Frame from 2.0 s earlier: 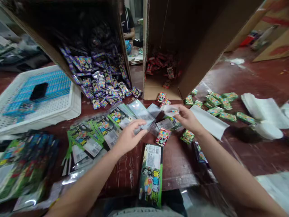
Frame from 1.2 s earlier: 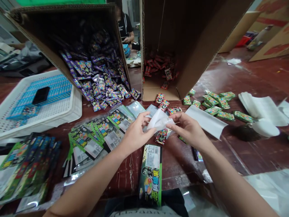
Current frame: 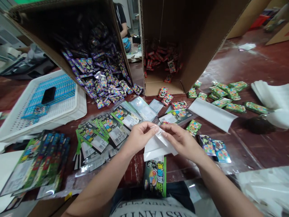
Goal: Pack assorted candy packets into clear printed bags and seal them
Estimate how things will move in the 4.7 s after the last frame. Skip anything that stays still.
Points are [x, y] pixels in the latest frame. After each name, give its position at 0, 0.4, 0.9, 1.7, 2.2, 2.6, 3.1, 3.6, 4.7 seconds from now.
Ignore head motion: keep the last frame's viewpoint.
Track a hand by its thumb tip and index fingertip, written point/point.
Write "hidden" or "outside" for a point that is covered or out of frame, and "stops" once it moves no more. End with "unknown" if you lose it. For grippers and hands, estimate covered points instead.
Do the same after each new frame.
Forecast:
green and black printed bag: [155, 175] [155, 175] [155, 175] [155, 175] [159, 176] [156, 182] [153, 183] [146, 154] [154, 190]
left hand: [160, 129]/[159, 129] [158, 128]/[156, 130] [157, 130]/[156, 132] [155, 140]/[154, 133] [158, 147]/[159, 146] [157, 151]/[159, 151] [159, 155]/[157, 152] [126, 151]/[121, 133] [149, 160]/[150, 155]
right hand: [163, 135]/[160, 132] [162, 134]/[161, 132] [168, 128]/[168, 128] unknown

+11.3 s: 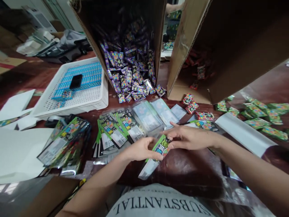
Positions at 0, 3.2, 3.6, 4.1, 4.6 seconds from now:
green and black printed bag: [155, 157] [166, 149] stops
bunch of blue candy packets: [65, 95] [133, 99] [198, 126] [181, 110] [182, 112]
left hand: [164, 160]/[164, 147] [147, 101]/[149, 95] [202, 133]/[195, 120] [177, 114]/[184, 103] [176, 120]/[166, 106]
right hand: [168, 147]/[172, 144] [188, 146]/[192, 123] [189, 142]/[207, 111] [184, 115]/[186, 108] [185, 107]/[183, 101]

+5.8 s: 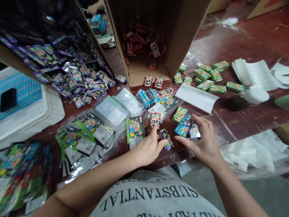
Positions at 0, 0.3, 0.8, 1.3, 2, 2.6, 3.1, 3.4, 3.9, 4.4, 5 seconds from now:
green and black printed bag: [136, 131] [138, 141] [144, 150] [129, 158] [132, 151] [136, 149] [137, 149] [138, 148] [138, 148] [139, 147] [137, 155]
red candy packet: [155, 120] [155, 120] [155, 120] [155, 120] [155, 120] [155, 120] [155, 120] [155, 120] [155, 120] [155, 120] [163, 124]
blue candy packet: [183, 125] [156, 144] [158, 141] [152, 143] [153, 142] [156, 144] [155, 144] hidden hidden hidden hidden
purple candy packet: [166, 139] [169, 140] [173, 141] [163, 145] [162, 143] [164, 144] [162, 143] [159, 144] [159, 136] hidden hidden
left hand: [165, 139]/[159, 125] [131, 148]/[147, 143] [138, 157]/[152, 145] [132, 172]/[133, 146] [139, 161]/[135, 140] [145, 160]/[140, 138] [145, 161]/[142, 137] [147, 161]/[144, 137] [146, 158]/[144, 135] [148, 159]/[145, 136] [156, 125]/[162, 119]
right hand: [176, 137]/[189, 114] [160, 155]/[149, 136] [166, 150]/[163, 130] [162, 153]/[146, 136] [157, 150]/[152, 131] [159, 152]/[152, 136] [167, 152]/[157, 133] [163, 154]/[153, 135] [160, 148]/[155, 128] [158, 158]/[151, 135] [180, 112]/[177, 108]

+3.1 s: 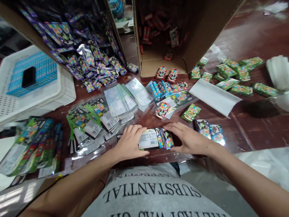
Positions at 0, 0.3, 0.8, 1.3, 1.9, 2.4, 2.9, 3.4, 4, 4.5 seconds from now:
red candy packet: [162, 110] [162, 110] [162, 110] [162, 110] [172, 119] [164, 123] [171, 129] [163, 144] [163, 142] hidden
green candy packet: [191, 113] [191, 113] [191, 113] [191, 113] [193, 108] [180, 126] [184, 131] [173, 143] [170, 143] [166, 137]
purple candy packet: [168, 139] [164, 139] [166, 131] hidden hidden hidden hidden hidden hidden hidden
left hand: [147, 152]/[147, 129] [149, 153]/[149, 129] [149, 150]/[150, 127] [150, 152]/[151, 129] [165, 119]/[171, 114] [166, 134]/[168, 112] [158, 156]/[159, 118] [144, 154]/[150, 131] [148, 153]/[152, 130] [151, 151]/[154, 127]
right hand: [172, 149]/[165, 128] [167, 149]/[160, 128] [165, 143]/[163, 123] [162, 152]/[158, 128] [193, 109]/[191, 105] [175, 137]/[172, 111] [176, 142]/[171, 119] [169, 153]/[160, 131] [165, 151]/[156, 129] [169, 149]/[162, 128]

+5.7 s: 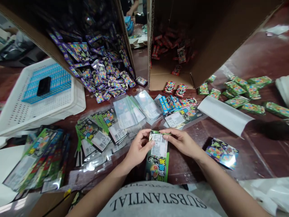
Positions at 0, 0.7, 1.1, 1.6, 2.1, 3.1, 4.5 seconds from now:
white sticker sheet: [225, 116] [225, 116] [225, 116] [225, 116] [219, 113] [194, 103] [191, 139]
left hand: [154, 142]/[152, 132] [153, 130]/[151, 126] [158, 132]/[157, 132] [160, 135]/[159, 133] [165, 126]/[167, 121] [186, 122]/[183, 109] [188, 121]/[183, 119]
right hand: [164, 137]/[159, 134] [167, 135]/[165, 132] [167, 134]/[167, 134] [171, 139]/[168, 138] [226, 108]/[224, 108] [209, 126]/[207, 120] [213, 128]/[212, 130]

